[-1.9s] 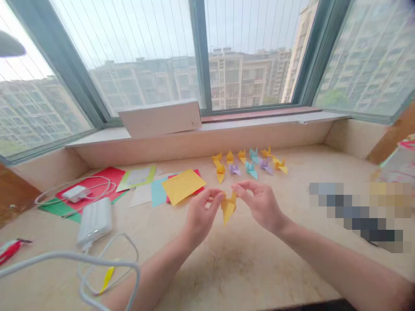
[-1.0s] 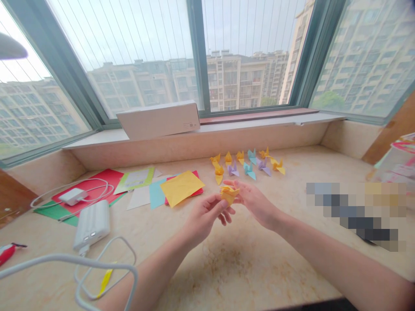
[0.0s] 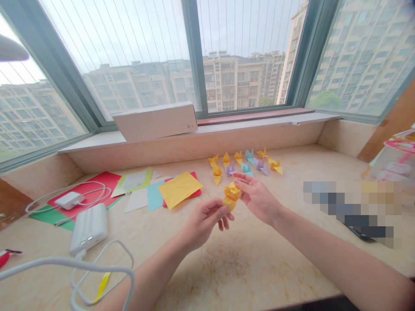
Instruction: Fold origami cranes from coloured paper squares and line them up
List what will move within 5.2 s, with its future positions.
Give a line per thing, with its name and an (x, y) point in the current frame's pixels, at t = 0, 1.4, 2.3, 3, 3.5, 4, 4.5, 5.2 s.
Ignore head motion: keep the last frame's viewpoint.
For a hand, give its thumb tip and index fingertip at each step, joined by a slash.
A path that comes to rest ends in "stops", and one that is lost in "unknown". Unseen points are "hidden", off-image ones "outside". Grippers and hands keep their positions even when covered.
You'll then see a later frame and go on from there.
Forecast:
yellow origami crane: (232, 194) (221, 188) (221, 199) (231, 180) (283, 174) (294, 182) stops
left hand: (230, 208)/(230, 217) (222, 197)/(226, 205) (212, 192)/(213, 197) (209, 194)/(209, 201) (210, 195)/(205, 206) (209, 194)/(203, 207) (209, 194)/(203, 207) (195, 192)/(195, 194)
right hand: (234, 180)/(233, 175) (232, 181)/(230, 180) (225, 193)/(223, 195) (235, 179)/(234, 177) (289, 170)/(289, 171) (303, 179)/(300, 180) (299, 177)/(294, 179) (289, 173)/(280, 170)

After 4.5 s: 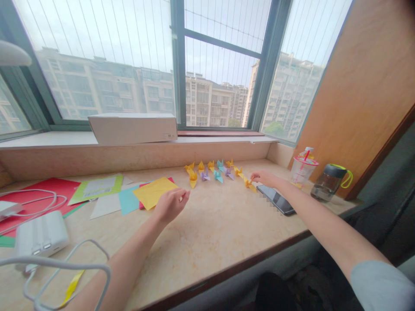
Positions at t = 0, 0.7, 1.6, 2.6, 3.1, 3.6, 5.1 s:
yellow paper square: (154, 192) (154, 188) (169, 184) (206, 188) (206, 196) (203, 192) (209, 194)
left hand: (189, 192)/(182, 205) (174, 193)/(174, 196) (169, 190)/(169, 196) (191, 188)/(186, 177) (190, 190)/(194, 191) (195, 189)/(191, 190) (208, 198)/(203, 193)
right hand: (254, 180)/(251, 182) (247, 176)/(242, 175) (208, 201)/(203, 202) (217, 188)/(210, 180) (218, 192)/(219, 191) (222, 182)/(218, 181) (213, 190)/(216, 170)

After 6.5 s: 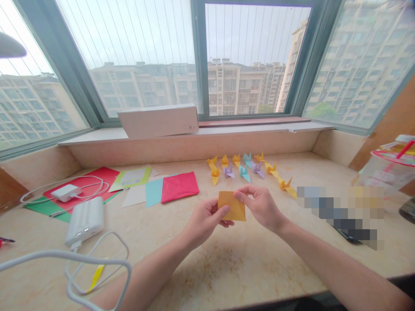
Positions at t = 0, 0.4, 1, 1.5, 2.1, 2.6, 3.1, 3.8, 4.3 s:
yellow paper square: (232, 206) (233, 205) (222, 192) (232, 204) (235, 215) (241, 218) (233, 217) (232, 213) (228, 222)
left hand: (232, 208)/(235, 208) (232, 206)/(235, 215) (223, 196)/(222, 207) (229, 202)/(228, 219) (226, 203)/(229, 213) (228, 204)/(229, 204) (223, 198)/(223, 204) (227, 200)/(228, 203) (226, 197)/(232, 211)
right hand: (234, 193)/(234, 198) (238, 189)/(238, 197) (231, 199)/(231, 210) (235, 191)/(230, 201) (233, 194)/(235, 210) (232, 196)/(236, 212) unknown

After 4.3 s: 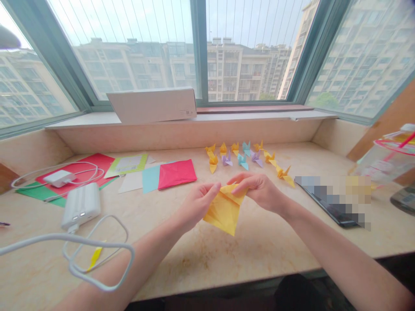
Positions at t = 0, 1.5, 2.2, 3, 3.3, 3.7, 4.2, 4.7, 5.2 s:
yellow paper square: (224, 208) (225, 204) (229, 207) (230, 214) (227, 204) (229, 189) (221, 187) (226, 192) (220, 199)
left hand: (223, 184)/(229, 198) (227, 191)/(226, 200) (228, 195)/(226, 205) (232, 196)/(227, 210) (225, 188)/(228, 199) (208, 173)/(222, 190) (218, 180)/(228, 189) (225, 186)/(230, 196) (221, 182)/(227, 188)
right hand: (237, 192)/(233, 195) (236, 176)/(228, 173) (236, 177)/(230, 177) (240, 173)/(231, 177) (230, 186)/(227, 186) (240, 185)/(234, 186) (230, 205)/(222, 205) (231, 185)/(234, 166) (235, 189)/(225, 191)

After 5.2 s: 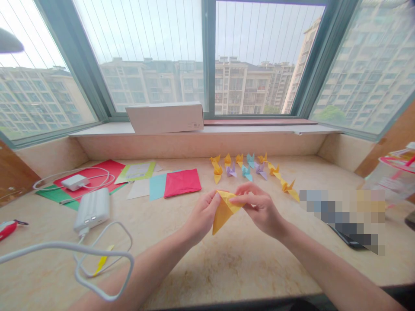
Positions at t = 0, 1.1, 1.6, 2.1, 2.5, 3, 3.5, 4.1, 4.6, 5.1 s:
yellow paper square: (224, 209) (231, 206) (237, 208) (241, 211) (230, 195) (229, 201) (228, 196) (231, 201) (230, 203) (232, 196)
left hand: (226, 193)/(232, 199) (225, 193)/(226, 196) (232, 199)/(229, 206) (236, 206)/(233, 214) (225, 191)/(219, 189) (230, 198)/(225, 199) (231, 200)/(223, 188) (231, 206)/(231, 192) (219, 204)/(228, 192) (223, 194)/(224, 185)
right hand: (240, 201)/(230, 202) (243, 186)/(237, 180) (245, 183)/(240, 184) (242, 187)/(236, 196) (240, 187)/(228, 189) (231, 203)/(224, 194) (234, 200)/(228, 188) (234, 209)/(226, 190) (240, 200)/(235, 198) (246, 201)/(232, 197)

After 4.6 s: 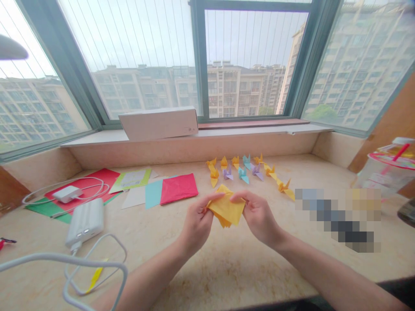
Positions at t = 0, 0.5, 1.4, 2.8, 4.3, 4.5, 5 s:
yellow paper square: (226, 207) (227, 201) (222, 206) (219, 193) (226, 196) (227, 198) (230, 196)
left hand: (215, 209)/(224, 197) (218, 199)/(219, 189) (219, 196)/(214, 191) (214, 194)/(212, 208) (224, 202)/(223, 216) (226, 202)/(223, 217) (231, 212)/(232, 215)
right hand: (236, 204)/(231, 202) (242, 205)/(228, 201) (233, 201)/(229, 198) (230, 210)/(226, 207) (235, 207)/(233, 208) (236, 208)/(233, 210) (237, 202)/(236, 199)

